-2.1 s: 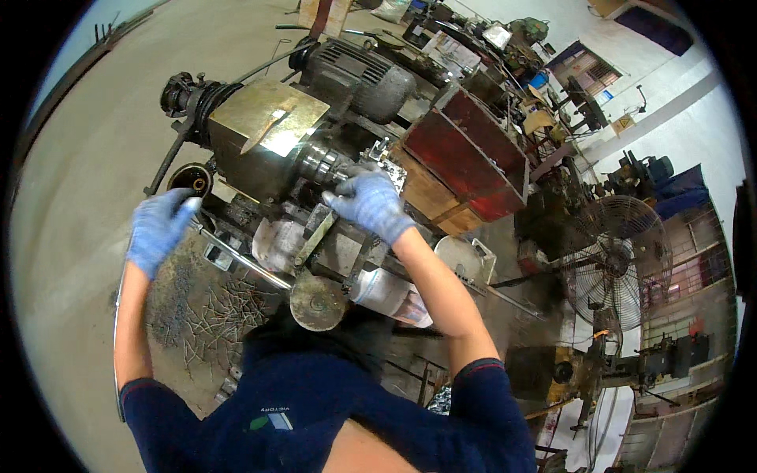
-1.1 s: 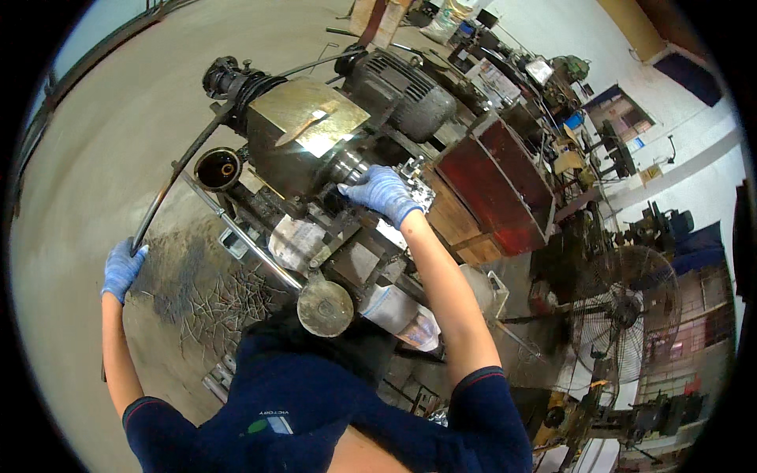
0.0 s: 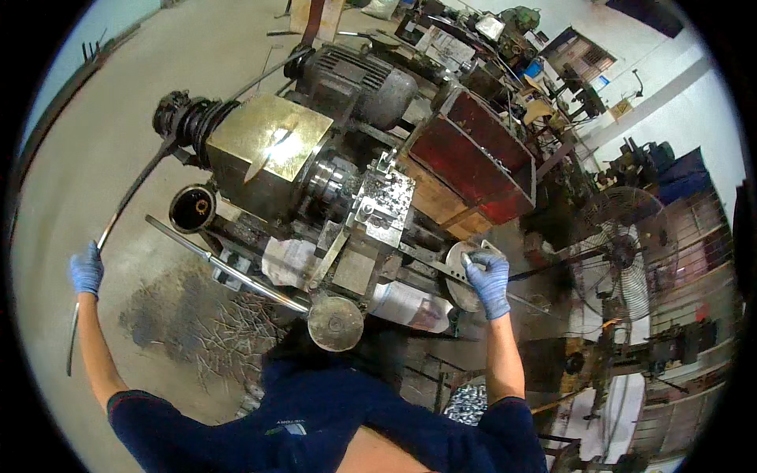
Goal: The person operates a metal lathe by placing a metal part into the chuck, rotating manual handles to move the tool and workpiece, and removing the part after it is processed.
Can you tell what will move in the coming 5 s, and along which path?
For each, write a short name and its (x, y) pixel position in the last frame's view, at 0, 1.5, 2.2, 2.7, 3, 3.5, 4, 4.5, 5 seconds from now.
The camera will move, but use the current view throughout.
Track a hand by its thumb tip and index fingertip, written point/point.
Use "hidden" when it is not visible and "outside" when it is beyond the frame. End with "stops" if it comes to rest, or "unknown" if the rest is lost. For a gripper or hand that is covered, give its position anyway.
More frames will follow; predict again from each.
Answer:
long curved metal clamping lever: (115, 219) (131, 230) stops
steel carriage feed lever with disc: (520, 302) (520, 302) (521, 301) (517, 341) (506, 349) (494, 353) (492, 358) stops
wooden-handled paintbrush: (267, 153) (309, 182) (270, 146) stops
left hand: (95, 255)/(93, 248) (303, 194)/(300, 183) (168, 258)/(169, 262) (217, 265)/(213, 264) (199, 265)/(195, 260) (174, 216)/(177, 229) (177, 220)/(178, 227) stops
right hand: (464, 258)/(467, 260) (470, 323)/(472, 325) (508, 308)/(526, 295) (497, 330)/(509, 325) (508, 366)/(514, 370) (502, 402)/(509, 404) (495, 406)/(504, 410) stops

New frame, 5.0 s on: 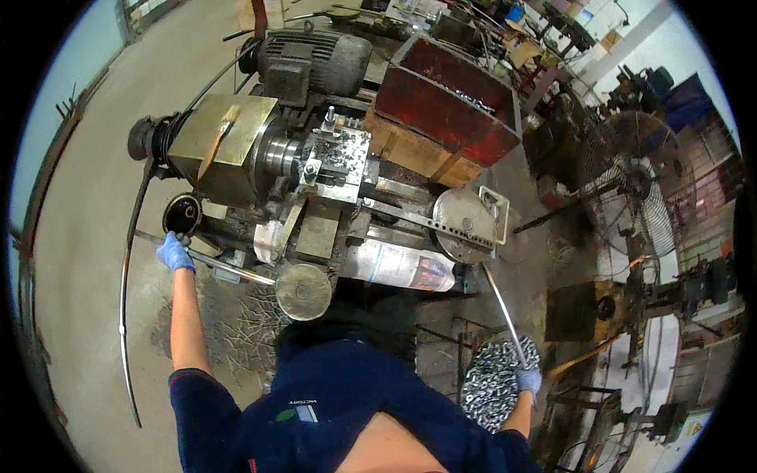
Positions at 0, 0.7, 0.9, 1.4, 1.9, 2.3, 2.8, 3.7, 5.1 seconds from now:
steel carriage feed lever with disc: (506, 317) (504, 328) (503, 329) (503, 329) (502, 331) (501, 332) (500, 333) (500, 336) (535, 257)
left hand: (172, 230)/(174, 232) (167, 231)/(171, 232) (166, 232)/(171, 232) (166, 232)/(171, 232) (166, 232)/(171, 232) (166, 232)/(171, 231) (166, 232)/(170, 232) (166, 232)/(171, 232) (224, 264)/(214, 261)
right hand: (518, 367)/(527, 374) (516, 377)/(524, 379) (517, 378)/(523, 380) (516, 380)/(522, 381) (514, 381)/(520, 384) (512, 382)/(519, 386) (512, 383)/(517, 387) (508, 384)/(515, 389) (483, 299)/(494, 299)

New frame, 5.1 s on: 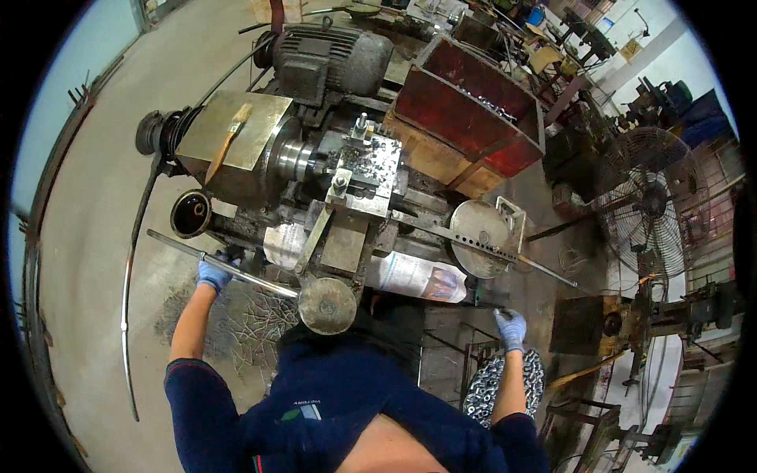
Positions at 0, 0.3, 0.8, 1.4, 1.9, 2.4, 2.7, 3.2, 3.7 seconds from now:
long curved metal clamping lever: (131, 253) (131, 253) (131, 253) (122, 256) (149, 266) (156, 259) (157, 232) (156, 226) (151, 218)
small machined metal part: (318, 164) (318, 164) (318, 164) (327, 157) (319, 163) (318, 160) (322, 166) (478, 91) hidden
left hand: (235, 263)/(224, 259) (246, 266)/(235, 265) (164, 260)/(161, 255) (129, 267)/(123, 277) (159, 284)/(153, 297) (168, 288)/(160, 295) (163, 267)/(154, 269) (162, 257)/(157, 264) (155, 243)/(155, 253)
right hand: (496, 311)/(506, 311) (492, 303)/(498, 303) (362, 171)/(376, 167) (320, 155)/(334, 152) (301, 184)/(325, 168) (300, 182)/(328, 171) (309, 166)/(336, 164) (452, 103)/(471, 89) (546, 308)/(545, 312)

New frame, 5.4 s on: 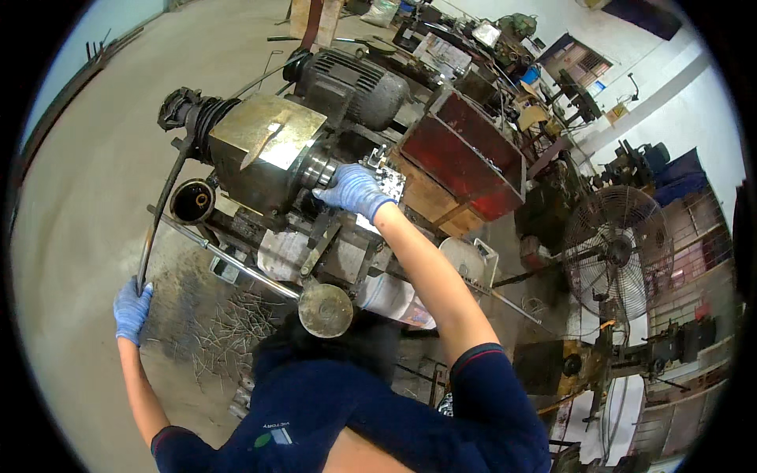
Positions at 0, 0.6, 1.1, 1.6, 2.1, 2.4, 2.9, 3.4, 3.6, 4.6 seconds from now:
long curved metal clamping lever: (148, 246) (143, 251) (130, 253) (120, 227) (119, 214) (125, 228) stops
wooden-handled paintbrush: (265, 140) (265, 140) (265, 140) (265, 140) (265, 140) (265, 140) (258, 139) (287, 126) (316, 133) (329, 206)
left hand: (149, 286)/(138, 282) (143, 286)/(132, 283) (118, 288)/(114, 285) (105, 260)/(103, 260) (106, 236)/(103, 233) (204, 172)/(186, 143) (254, 150)/(249, 139) (292, 128)/(280, 129) (310, 127)/(297, 127) (328, 208)/(326, 201)
right hand: (317, 197)/(341, 187) (311, 160)/(333, 174) (318, 168)/(328, 171) (317, 166)/(328, 173) (319, 176)/(331, 177) (388, 243)/(397, 240) (414, 311)/(418, 312) (409, 319)/(413, 319) (417, 322)/(417, 322) (429, 326)/(431, 325)

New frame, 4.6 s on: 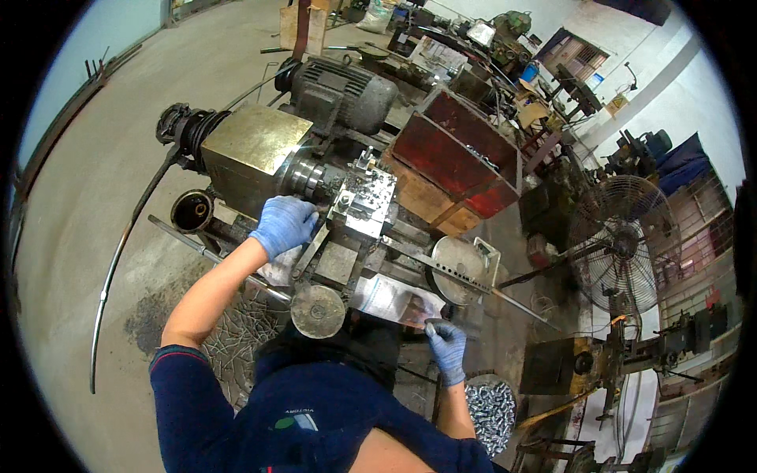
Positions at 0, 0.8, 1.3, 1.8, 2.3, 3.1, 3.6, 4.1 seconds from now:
steel cross-slide lever with round hub: (213, 257) (213, 257) (213, 257) (213, 257) (225, 268) stops
steel carriage feed lever with disc: (524, 309) (519, 305) (520, 335) (497, 350) (494, 358) stops
wooden-handled paintbrush: (319, 209) (267, 155) stops
left hand: (317, 211)/(316, 204) (166, 216)/(166, 213) (217, 276)/(212, 273) (179, 261)/(178, 261) (179, 221)/(180, 232) stops
right hand: (427, 327)/(429, 325) (503, 304)/(519, 297) (499, 327)/(512, 321) (509, 384)/(517, 388) (503, 404)/(511, 408) (500, 405)/(508, 413) stops

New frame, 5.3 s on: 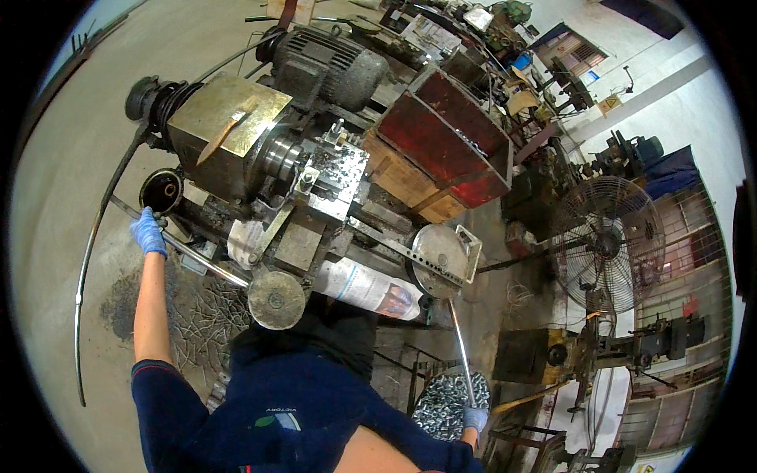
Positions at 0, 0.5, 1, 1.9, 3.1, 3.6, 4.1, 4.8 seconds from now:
long curved metal clamping lever: (95, 228) (95, 228) (95, 228) (95, 228) (95, 228) (95, 228) (95, 228) (101, 208)
steel carriage feed lever with disc: (462, 354) (462, 353) (460, 355) (458, 358) (481, 341) (496, 288) stops
left hand: (146, 205)/(149, 209) (147, 205)/(150, 210) (146, 206)/(149, 209) (146, 206)/(148, 209) (144, 209)/(147, 212) (141, 224)/(149, 228) (198, 249)/(188, 245) (94, 218)/(92, 214)
right hand: (465, 407)/(476, 412) (466, 407)/(474, 414) (465, 409)/(471, 416) (461, 412)/(465, 419) (476, 339)/(483, 343) (468, 294)/(492, 287) (433, 328)/(440, 330) (272, 178)/(297, 173)

